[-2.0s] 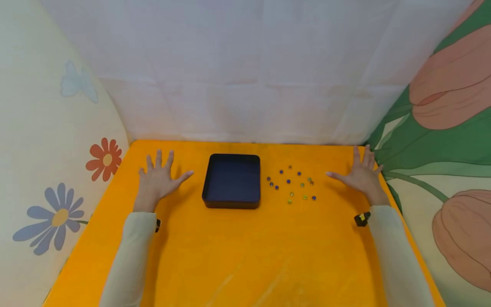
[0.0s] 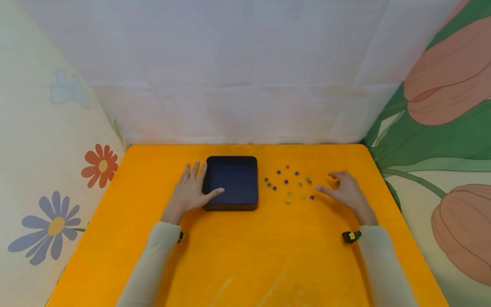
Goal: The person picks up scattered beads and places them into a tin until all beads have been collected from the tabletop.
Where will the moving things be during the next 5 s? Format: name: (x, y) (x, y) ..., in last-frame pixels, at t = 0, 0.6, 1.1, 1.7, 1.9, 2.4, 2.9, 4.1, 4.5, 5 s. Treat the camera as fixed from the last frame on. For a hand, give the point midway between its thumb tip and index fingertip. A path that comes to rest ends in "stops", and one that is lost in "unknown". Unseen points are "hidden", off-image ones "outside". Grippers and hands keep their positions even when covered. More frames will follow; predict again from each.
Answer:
right hand: (315, 181) (308, 191) (306, 195) (304, 198) stops

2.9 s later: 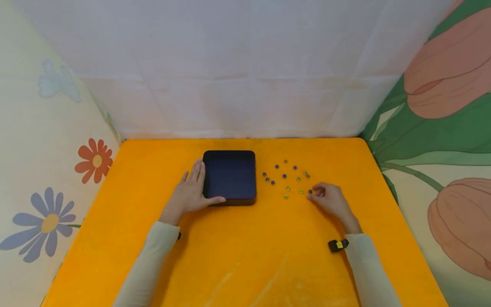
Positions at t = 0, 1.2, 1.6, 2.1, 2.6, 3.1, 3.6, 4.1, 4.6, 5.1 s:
dark blue glass bead: (310, 192) (310, 192) (310, 192) (310, 192) (306, 187) (301, 182) (294, 176) (286, 171) (276, 167) (267, 162)
right hand: (302, 193) (301, 193) (300, 193) (300, 193) (296, 188) (291, 183) (285, 177) (277, 172) (266, 169) (257, 164)

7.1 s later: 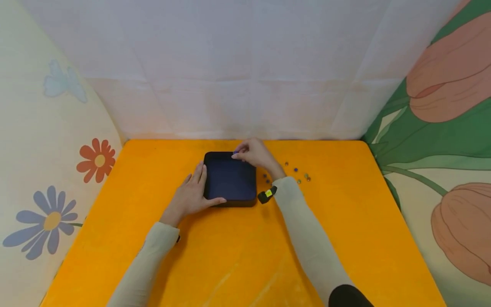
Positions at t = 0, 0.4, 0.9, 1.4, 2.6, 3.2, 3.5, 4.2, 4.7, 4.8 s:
dark blue glass bead: (235, 153) (231, 154) (225, 156) (224, 157) (229, 181) stops
right hand: (225, 155) (220, 156) (214, 160) (213, 162) (220, 157) (232, 158) (239, 162) (262, 177) (271, 183) (273, 185)

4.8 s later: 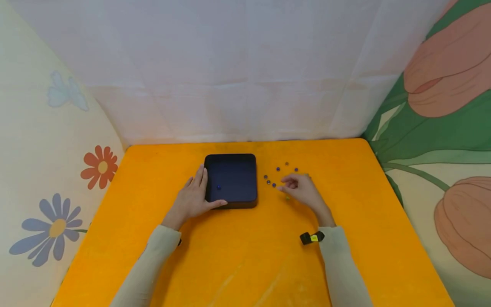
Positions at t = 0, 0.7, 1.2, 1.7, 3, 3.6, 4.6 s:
right hand: (272, 186) (278, 194) (279, 197) (279, 199) (279, 200) (278, 200) (274, 195)

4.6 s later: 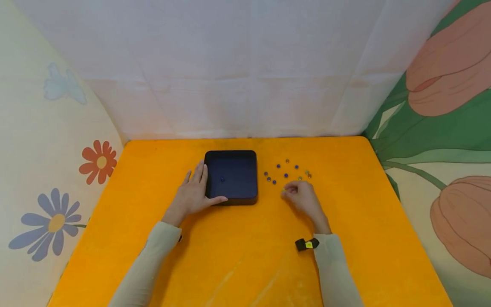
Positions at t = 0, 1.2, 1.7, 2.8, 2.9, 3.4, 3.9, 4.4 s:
yellow-green glass bead: (284, 191) (276, 183) (272, 179) (261, 171) (259, 170) (252, 165) (248, 163) (245, 161)
right hand: (274, 192) (266, 186) (262, 182) (251, 173) (250, 171) (243, 168) (239, 166) (236, 163)

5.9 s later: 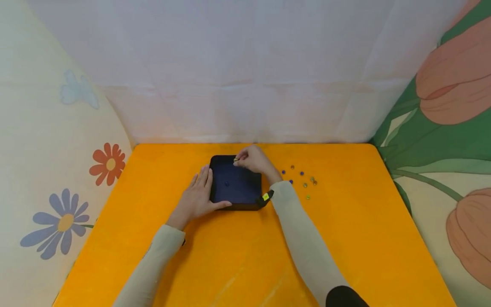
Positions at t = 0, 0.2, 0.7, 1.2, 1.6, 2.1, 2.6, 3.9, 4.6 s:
yellow-green glass bead: (236, 160) (232, 160) (228, 161) (229, 161) (229, 162) (226, 176) stops
right hand: (227, 163) (225, 163) (222, 163) (222, 164) (221, 163) (222, 162) (227, 162) (266, 174) (288, 188)

